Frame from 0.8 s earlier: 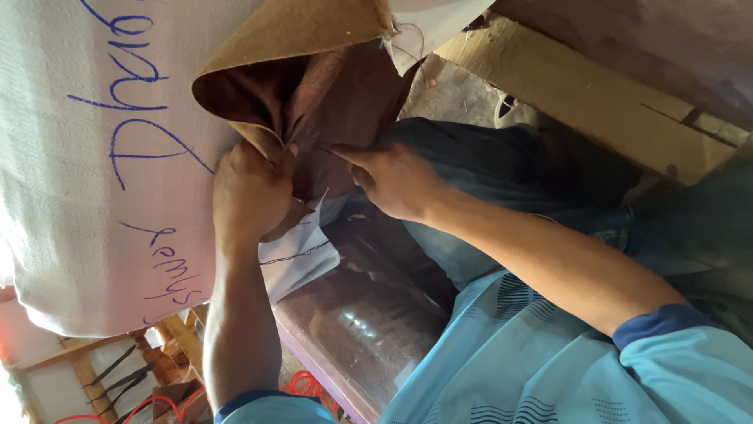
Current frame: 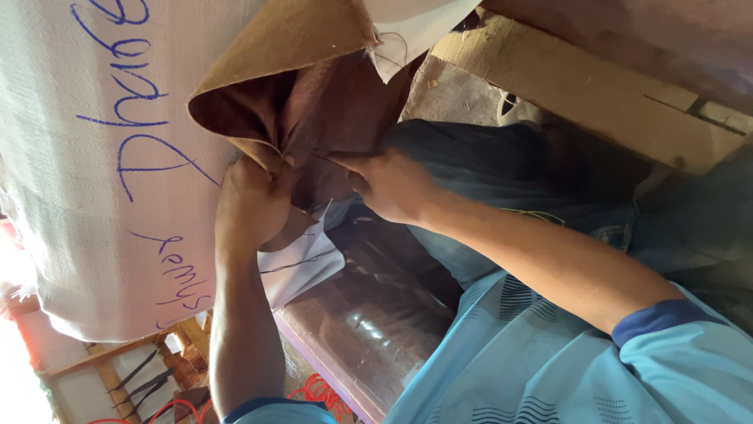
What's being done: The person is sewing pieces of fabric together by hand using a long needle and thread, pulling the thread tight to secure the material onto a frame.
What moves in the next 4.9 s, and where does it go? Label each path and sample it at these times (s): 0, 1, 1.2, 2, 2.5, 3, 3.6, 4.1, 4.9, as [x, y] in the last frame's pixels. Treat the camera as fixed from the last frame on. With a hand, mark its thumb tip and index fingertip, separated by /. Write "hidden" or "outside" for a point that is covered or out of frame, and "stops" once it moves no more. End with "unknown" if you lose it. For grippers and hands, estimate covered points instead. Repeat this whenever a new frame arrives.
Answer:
brown upholstery fabric with white cloth edges: [300, 94] [304, 96] [302, 95] [410, 98] [424, 100] [410, 100] [426, 117] [438, 141] [408, 144]
long needle: [318, 153] [319, 153] [320, 152] hidden hidden hidden hidden hidden [264, 206]
black thread: [299, 263] [299, 263] [299, 263] [299, 263] [299, 263] [299, 263] [299, 263] [352, 237] [321, 223]
left hand: [289, 157]/[282, 175] [295, 162]/[286, 190] [294, 163]/[284, 191] [354, 184]/[340, 166] [356, 198]/[340, 164] [374, 217]/[349, 181] [348, 229]/[326, 194] [288, 160]/[298, 156] [419, 290]/[431, 275]
right hand: [352, 180]/[323, 150] [356, 180]/[326, 148] [357, 181]/[328, 152] [370, 167]/[364, 142] [380, 166]/[376, 151] [387, 155]/[384, 139] [394, 144]/[393, 124] [397, 140]/[397, 119] [408, 132]/[408, 108]

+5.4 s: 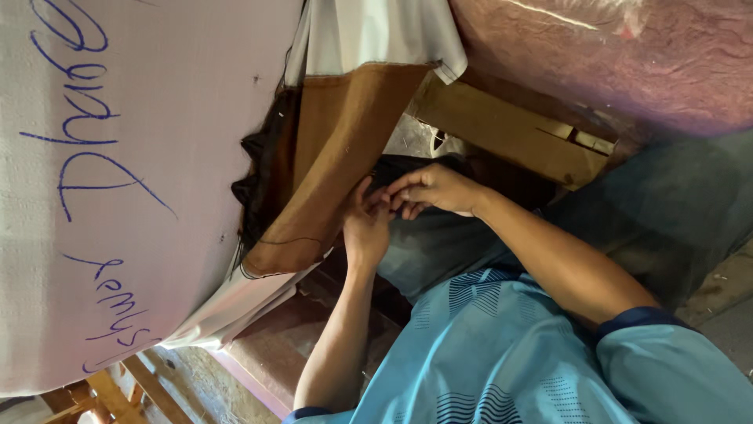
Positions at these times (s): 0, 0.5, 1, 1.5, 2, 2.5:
long needle: [296, 203] [368, 172] [362, 174] hidden hidden hidden
left hand: [384, 197]/[368, 175] [370, 200]/[355, 177] [365, 182]/[351, 173] [355, 181]/[348, 174] [353, 174]/[346, 164] [350, 169]/[356, 154]
right hand: [405, 194]/[390, 195] [377, 172]/[375, 169] [374, 181]/[373, 183] [389, 179]/[390, 171] [415, 178]/[407, 178] [403, 176]/[394, 178]

